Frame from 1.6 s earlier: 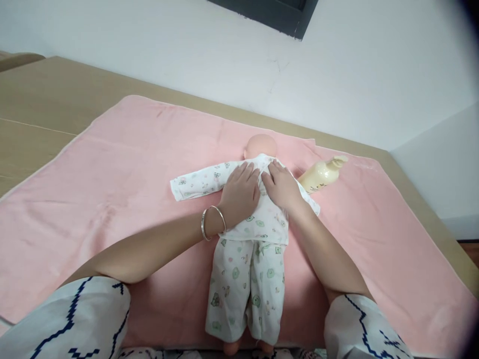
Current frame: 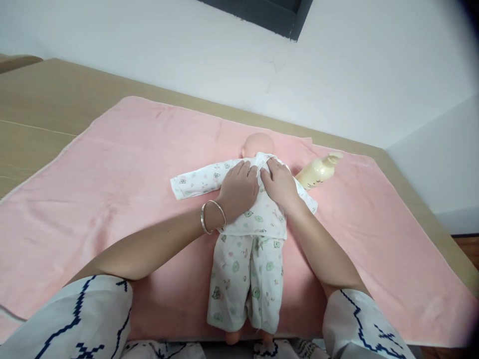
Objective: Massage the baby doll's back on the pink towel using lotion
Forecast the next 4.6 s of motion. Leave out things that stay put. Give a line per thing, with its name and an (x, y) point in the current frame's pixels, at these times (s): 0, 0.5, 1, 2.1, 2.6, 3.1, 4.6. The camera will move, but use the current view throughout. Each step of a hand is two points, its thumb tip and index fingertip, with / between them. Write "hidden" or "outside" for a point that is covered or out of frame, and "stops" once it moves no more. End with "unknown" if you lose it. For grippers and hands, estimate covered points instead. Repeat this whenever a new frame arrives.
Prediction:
right hand: (263, 168)/(261, 164) (260, 174)/(260, 159) (259, 174)/(260, 159) (258, 178)/(259, 165) (262, 174)/(261, 162) unknown

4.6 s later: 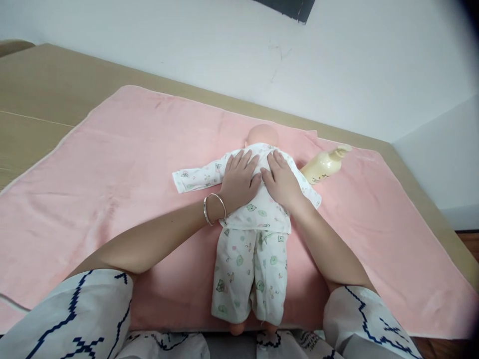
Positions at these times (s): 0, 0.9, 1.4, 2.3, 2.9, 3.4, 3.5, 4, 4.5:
left hand: (257, 174)/(259, 158) (256, 169)/(254, 156) (258, 170)/(261, 161) (261, 174)/(265, 163) (256, 167)/(259, 168) (259, 172)/(262, 160) (259, 171)/(262, 159) (258, 171)/(263, 160) (260, 173)/(267, 160)

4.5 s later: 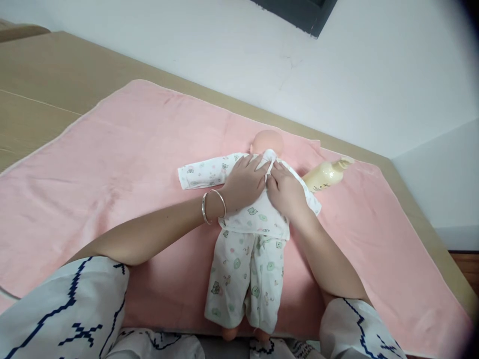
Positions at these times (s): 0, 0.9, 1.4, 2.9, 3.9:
left hand: (263, 177)/(271, 165) (259, 173)/(264, 167) (261, 174)/(266, 167) (255, 170)/(257, 160) (280, 166)/(279, 156)
right hand: (272, 175)/(263, 164) (266, 183)/(263, 165) (266, 183)/(264, 165) (261, 180)/(257, 164) (369, 174)/(355, 181)

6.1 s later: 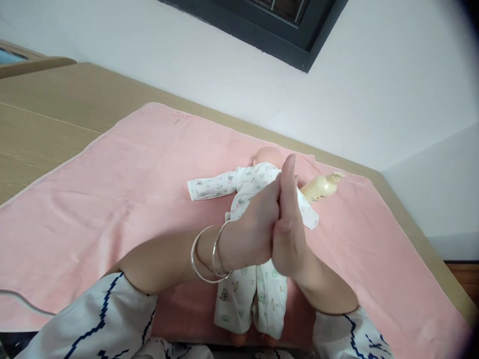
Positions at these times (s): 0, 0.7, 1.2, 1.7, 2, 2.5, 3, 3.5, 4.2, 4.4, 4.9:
left hand: (293, 182)/(303, 197) (301, 184)/(321, 173) (289, 180)/(281, 136) unknown
right hand: (280, 220)/(299, 160) (312, 230)/(322, 161) unknown

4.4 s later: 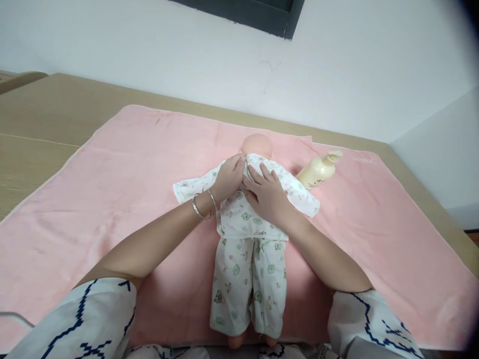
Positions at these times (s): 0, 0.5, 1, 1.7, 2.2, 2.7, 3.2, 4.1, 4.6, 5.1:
left hand: (243, 157)/(249, 158) (248, 171)/(253, 167) (253, 176)/(253, 166) (254, 181)/(255, 170) (255, 181)/(251, 170) (252, 173)/(250, 166) (252, 174)/(251, 166) (256, 182)/(255, 171) (255, 178)/(254, 169) (253, 174)/(252, 166)
right hand: (247, 190)/(239, 176) (259, 174)/(262, 162) (258, 178)/(259, 167) (259, 174)/(259, 163) (261, 175)/(258, 175) (262, 178)/(259, 183) (260, 174)/(258, 169) (261, 175)/(262, 167) (264, 174)/(261, 175) (264, 177)/(261, 181)

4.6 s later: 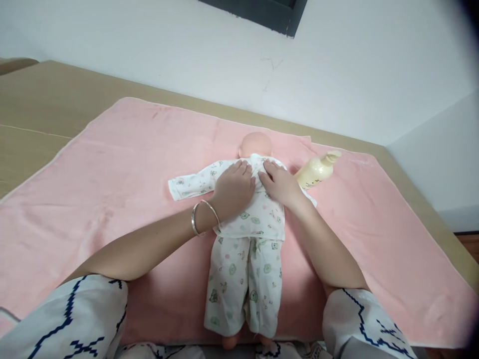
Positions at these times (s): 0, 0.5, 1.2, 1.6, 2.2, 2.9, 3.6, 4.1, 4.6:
right hand: (262, 172)/(259, 174) (262, 176)/(259, 180) (264, 171)/(260, 168) (260, 173)/(260, 164) (261, 172)/(260, 174) (262, 174)/(262, 181) (262, 171)/(258, 167) (260, 177)/(260, 175) (257, 179)/(259, 167)

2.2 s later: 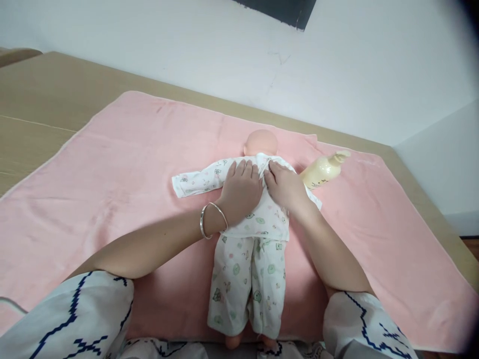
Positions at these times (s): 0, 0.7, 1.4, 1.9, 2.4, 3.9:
right hand: (267, 170)/(266, 173) (268, 172)/(268, 179) (268, 169)/(263, 165) (266, 176)/(265, 173) (263, 178)/(264, 165) (263, 174)/(263, 161)

